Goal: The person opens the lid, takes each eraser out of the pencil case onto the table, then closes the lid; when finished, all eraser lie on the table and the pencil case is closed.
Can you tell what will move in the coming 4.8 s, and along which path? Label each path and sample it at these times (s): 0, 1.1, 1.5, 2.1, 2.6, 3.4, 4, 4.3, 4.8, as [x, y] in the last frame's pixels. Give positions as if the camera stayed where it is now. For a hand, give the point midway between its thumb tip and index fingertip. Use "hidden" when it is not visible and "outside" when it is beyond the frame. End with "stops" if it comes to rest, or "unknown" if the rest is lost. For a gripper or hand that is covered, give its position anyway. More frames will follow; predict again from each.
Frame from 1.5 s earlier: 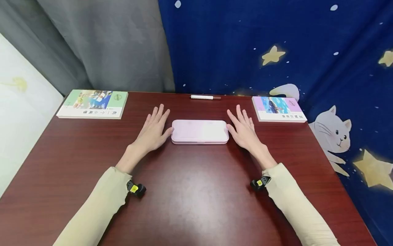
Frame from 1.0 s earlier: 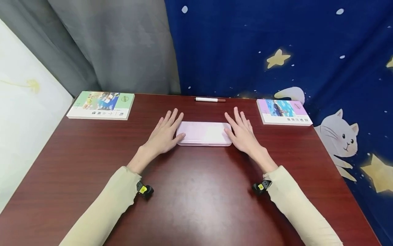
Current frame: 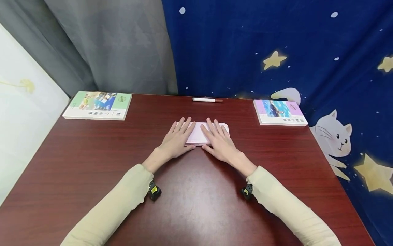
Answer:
pink pencil case: [198, 134] [199, 134] [199, 133] [199, 133] [202, 132] [202, 130] [202, 129] [202, 126] [202, 121]
left hand: [192, 134] [191, 133] [190, 134] [190, 133] [188, 132] [177, 128] [174, 123] [173, 120] [174, 114]
right hand: [199, 136] [200, 135] [200, 133] [200, 133] [203, 136] [224, 128] [225, 124] [225, 122] [223, 118]

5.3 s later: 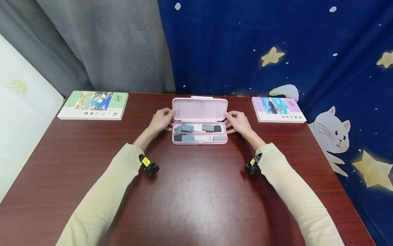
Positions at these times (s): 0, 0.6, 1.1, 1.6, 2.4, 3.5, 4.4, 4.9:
left hand: [172, 112] [170, 117] [174, 129] stops
right hand: [221, 116] [221, 115] [221, 116] [221, 116] [223, 119] [212, 136] stops

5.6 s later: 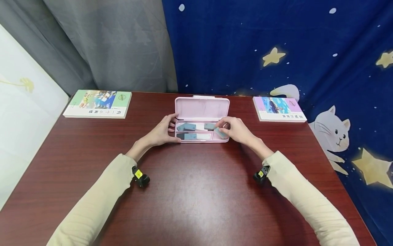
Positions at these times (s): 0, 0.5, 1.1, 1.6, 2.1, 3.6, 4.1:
gray-green eraser: [220, 133] [221, 132] [230, 129] stops
right hand: [215, 129] [217, 128] [226, 124] [231, 124] [228, 123] [232, 122] [222, 120]

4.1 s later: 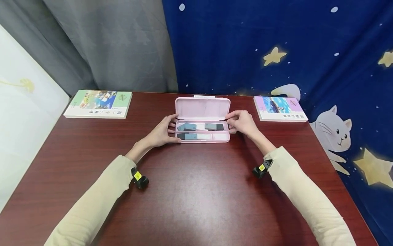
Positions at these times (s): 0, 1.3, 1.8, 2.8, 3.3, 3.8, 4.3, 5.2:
gray-green eraser: [211, 126] [208, 126] [209, 127] [214, 124] [219, 124] [230, 123] [238, 125] [239, 127]
right hand: [223, 120] [204, 125] [205, 125] [212, 120] [217, 119] [228, 119] [237, 120] [238, 124]

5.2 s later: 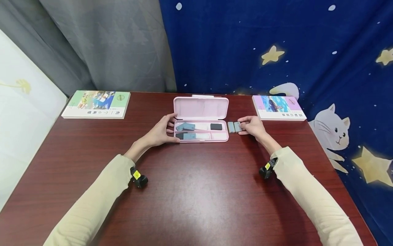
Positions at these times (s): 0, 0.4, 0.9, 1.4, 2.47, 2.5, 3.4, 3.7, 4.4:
right hand: [236, 123] [236, 123] [237, 124] [238, 121] [212, 124] [212, 124] [210, 126] [210, 126] [215, 120]

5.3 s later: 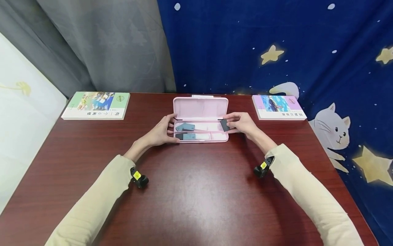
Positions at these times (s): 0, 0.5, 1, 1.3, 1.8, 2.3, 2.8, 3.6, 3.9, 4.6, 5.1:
black eraser: [225, 125] [239, 125] [246, 125] stops
right hand: [222, 122] [237, 120] [245, 122] [245, 124] [244, 124] [243, 125] [244, 125] [244, 124] [236, 122] [196, 128] [182, 134]

